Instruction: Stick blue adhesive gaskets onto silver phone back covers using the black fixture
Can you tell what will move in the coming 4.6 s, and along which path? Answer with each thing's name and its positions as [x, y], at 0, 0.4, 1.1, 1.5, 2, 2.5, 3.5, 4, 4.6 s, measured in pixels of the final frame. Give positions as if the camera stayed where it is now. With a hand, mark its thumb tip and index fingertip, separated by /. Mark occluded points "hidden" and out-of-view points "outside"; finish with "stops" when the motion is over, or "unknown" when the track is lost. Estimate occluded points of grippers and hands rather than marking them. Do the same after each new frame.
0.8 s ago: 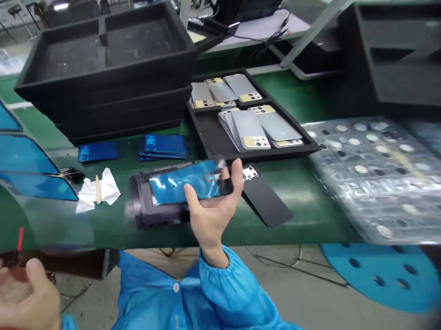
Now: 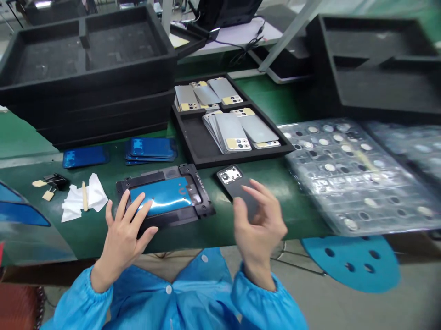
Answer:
silver phone back cover with black inside: [239, 190] [243, 192] [212, 222] [205, 270] [207, 274] [182, 276] [161, 281] [174, 195] [172, 199]
left hand: [151, 224]/[151, 202] [152, 217]/[149, 194] [195, 246]/[151, 196] [189, 233]/[160, 195] [185, 226]/[169, 209] [165, 222]/[151, 219] [119, 223]/[117, 208] [129, 191]/[124, 180] [140, 201]/[127, 185]
right hand: [236, 200]/[239, 187] [241, 204]/[260, 188] [208, 246]/[241, 228] [264, 268]/[220, 275] [253, 296]/[185, 283] [209, 302]/[169, 287] [195, 315]/[188, 268] [193, 206]/[184, 180] [190, 207]/[178, 182]

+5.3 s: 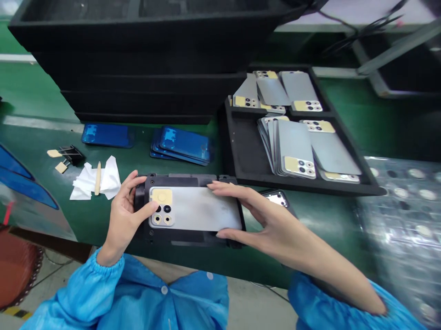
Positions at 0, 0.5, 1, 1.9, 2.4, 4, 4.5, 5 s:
silver phone back cover with black inside: [195, 208] [195, 208] [194, 206] [190, 203] [195, 203] [188, 204] [202, 218] [149, 270]
left hand: [158, 203]/[145, 182] [157, 202]/[145, 186] [155, 202]/[140, 191] [156, 198]/[137, 190] [155, 197]/[137, 188] [156, 197]/[139, 189] [151, 257]/[145, 254] [102, 290]/[134, 217]
right hand: [215, 227]/[209, 195] [214, 224]/[206, 195] [217, 224]/[200, 202] [199, 232]/[198, 196] [218, 207]/[226, 185] [203, 203]/[206, 179] [232, 210]/[224, 220] outside

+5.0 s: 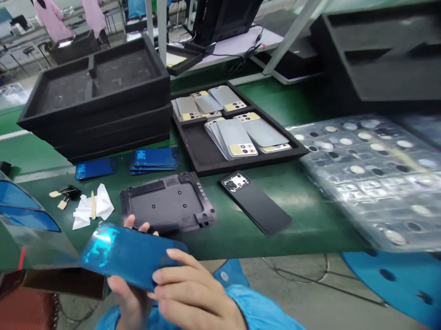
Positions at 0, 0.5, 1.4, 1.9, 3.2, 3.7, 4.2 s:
blue adhesive gasket: [134, 258] [135, 259] [136, 263] hidden hidden [125, 282] [121, 274]
silver phone back cover with black inside: [134, 258] [135, 259] [136, 263] hidden [172, 282] [125, 282] [121, 274]
right hand: [182, 314]/[154, 321] [182, 258]/[157, 260] [157, 257]/[167, 281] [171, 286]/[169, 297] [163, 296]/[179, 267] [193, 258]/[191, 257] [163, 294]/[182, 317]

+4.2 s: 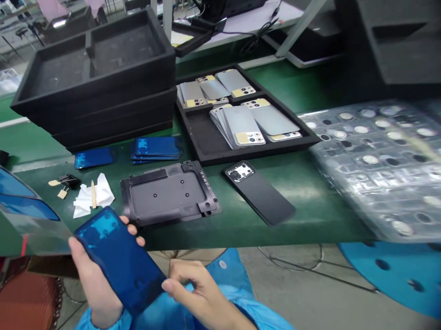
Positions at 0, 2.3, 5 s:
clear sheet of blue gaskets: [29, 211] hidden [49, 222]
blue adhesive gasket: [121, 260] [158, 144] [158, 145]
silver phone back cover with black inside: [121, 260] [158, 144] [158, 145]
blue adhesive gasket: [28, 207] hidden [161, 190]
right hand: [164, 279]/[181, 300] [172, 159]/[171, 144] [168, 187]/[201, 160]

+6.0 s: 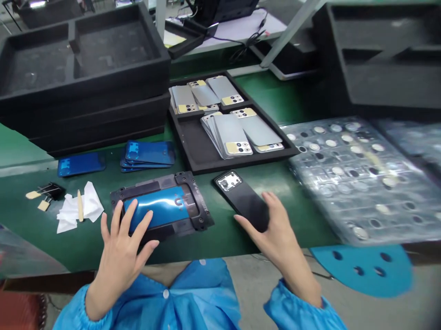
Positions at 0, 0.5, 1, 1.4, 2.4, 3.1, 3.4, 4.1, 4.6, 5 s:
blue adhesive gasket: [157, 207] [167, 212] [167, 212] [167, 212] [167, 212] hidden hidden hidden hidden hidden
silver phone back cover with black inside: [244, 201] [254, 205] [187, 261] [192, 280] [170, 299] [167, 210] stops
left hand: [147, 236]/[150, 213] [171, 265]/[175, 238] [170, 247]/[141, 208] [169, 250]/[154, 219] [141, 259]/[137, 241] [131, 211]/[111, 193] [132, 214]/[113, 195] [132, 215]/[117, 198] [133, 217]/[121, 202] [133, 216]/[121, 206]
right hand: [237, 214]/[256, 192] [243, 220]/[267, 198] [222, 283]/[195, 273] outside/[187, 287] outside/[185, 268] [183, 223]/[174, 194] [180, 223]/[172, 194] [180, 223]/[169, 193] [180, 223]/[170, 193] [180, 223]/[167, 198]

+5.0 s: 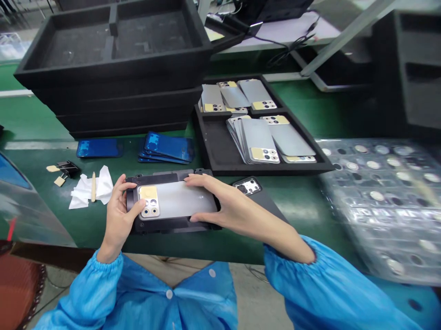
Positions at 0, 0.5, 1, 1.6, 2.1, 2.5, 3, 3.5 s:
left hand: [146, 200]/[134, 189] [146, 198]/[133, 193] [146, 199]/[133, 192] [146, 199]/[133, 191] [146, 198]/[134, 190] [145, 198]/[134, 188] [145, 197]/[135, 186] [139, 244]/[139, 238]
right hand: [192, 215]/[183, 188] [189, 214]/[181, 179] [188, 213]/[181, 178] [193, 205]/[201, 183] [172, 239]/[183, 208] [145, 212]/[155, 190] [181, 197]/[185, 182] [187, 180]/[185, 185]

